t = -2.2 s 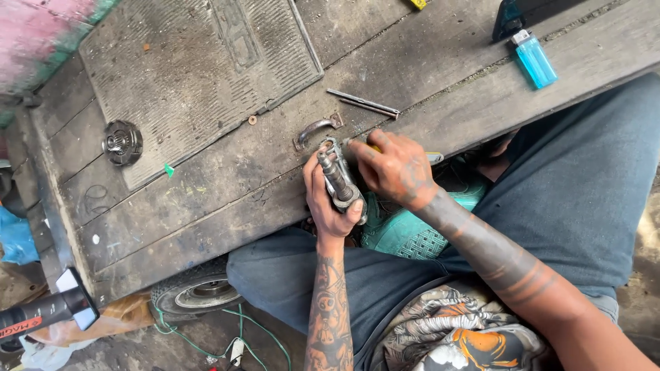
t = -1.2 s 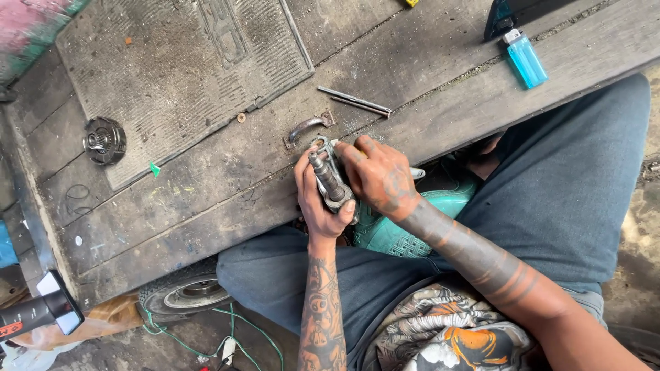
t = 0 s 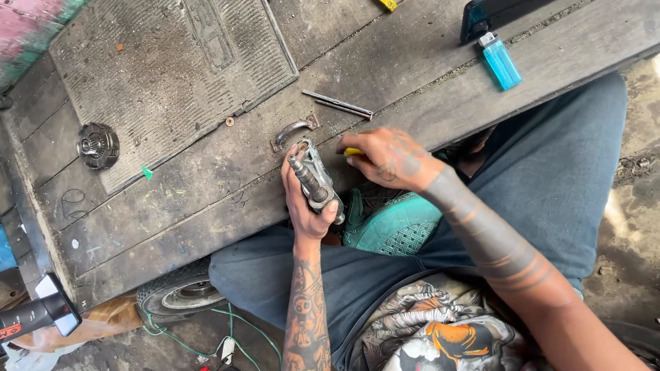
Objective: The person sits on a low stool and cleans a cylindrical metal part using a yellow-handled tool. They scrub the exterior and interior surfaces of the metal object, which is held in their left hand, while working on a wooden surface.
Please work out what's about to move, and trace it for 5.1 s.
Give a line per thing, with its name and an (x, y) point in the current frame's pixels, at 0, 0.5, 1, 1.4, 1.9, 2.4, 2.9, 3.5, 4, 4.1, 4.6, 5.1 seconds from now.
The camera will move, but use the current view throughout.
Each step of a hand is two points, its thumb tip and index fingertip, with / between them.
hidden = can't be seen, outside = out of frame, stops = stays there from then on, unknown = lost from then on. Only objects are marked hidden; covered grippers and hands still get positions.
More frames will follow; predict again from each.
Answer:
yellow utility knife: (384, 155) (383, 130) (383, 130) (379, 134) (379, 134) (378, 132) (385, 129) (379, 135) (370, 139) (370, 138) (376, 155) (369, 160)
right hand: (351, 159)/(347, 154) (333, 120)/(317, 96) (355, 148)/(360, 133) (346, 154)/(335, 149) (343, 161)/(336, 157) (352, 169)/(335, 162) (356, 167)/(338, 156) (348, 168)/(333, 158) (337, 169)/(337, 169) (337, 169)/(337, 169) (348, 172)/(340, 163) (357, 173)/(348, 165)

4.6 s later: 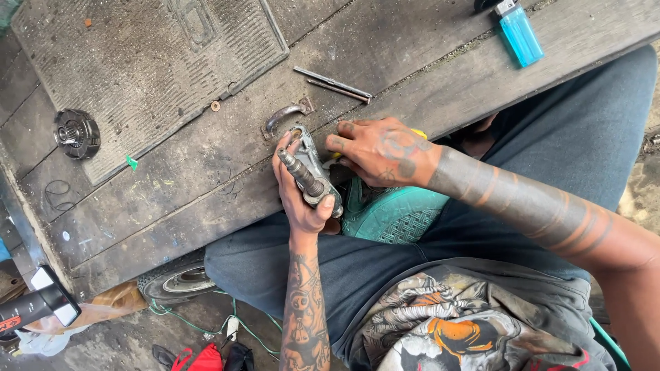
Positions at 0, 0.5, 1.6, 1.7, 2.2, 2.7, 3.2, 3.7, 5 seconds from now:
yellow utility knife: (376, 146) (369, 152) (373, 129) (373, 131) (378, 144) (378, 148) (377, 154) (379, 157) (377, 171)
right hand: (346, 162)/(337, 152) (355, 162)/(345, 153) (348, 155)/(344, 152) (348, 157)/(345, 154) (348, 163)/(344, 156) (351, 163)/(344, 155) (354, 169)/(348, 162) (349, 170)/(348, 163) (335, 173)/(348, 170)

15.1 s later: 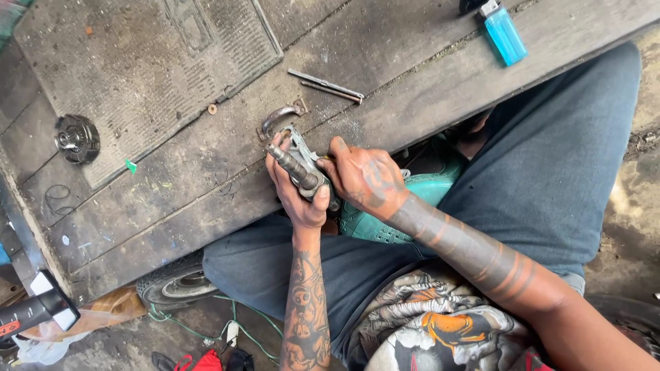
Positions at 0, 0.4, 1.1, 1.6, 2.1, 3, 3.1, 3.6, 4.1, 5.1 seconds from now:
right hand: (324, 163)/(339, 160) (323, 163)/(338, 160) (332, 168)/(336, 150) (334, 165)/(329, 153) (332, 161)/(329, 153) (335, 173)/(326, 154) (334, 172)/(327, 152) (332, 165)/(326, 145) (336, 163)/(342, 162) (334, 170)/(326, 153)

